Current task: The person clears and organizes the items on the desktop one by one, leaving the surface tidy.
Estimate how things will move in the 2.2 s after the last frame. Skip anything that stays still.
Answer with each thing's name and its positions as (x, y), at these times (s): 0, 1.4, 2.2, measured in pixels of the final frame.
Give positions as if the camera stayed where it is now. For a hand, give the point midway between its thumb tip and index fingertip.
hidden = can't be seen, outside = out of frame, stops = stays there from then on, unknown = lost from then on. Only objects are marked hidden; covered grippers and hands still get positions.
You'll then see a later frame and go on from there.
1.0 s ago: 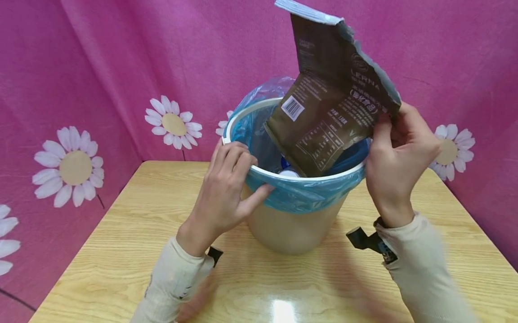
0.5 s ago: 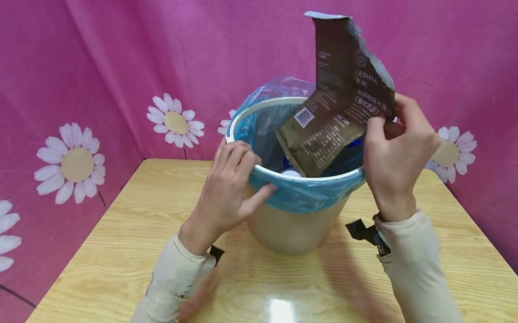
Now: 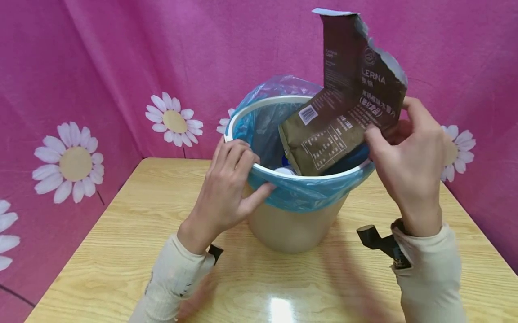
torn brown snack bag: (346, 100) (324, 130) (311, 141)
right hand: (378, 115) (369, 114) (332, 130)

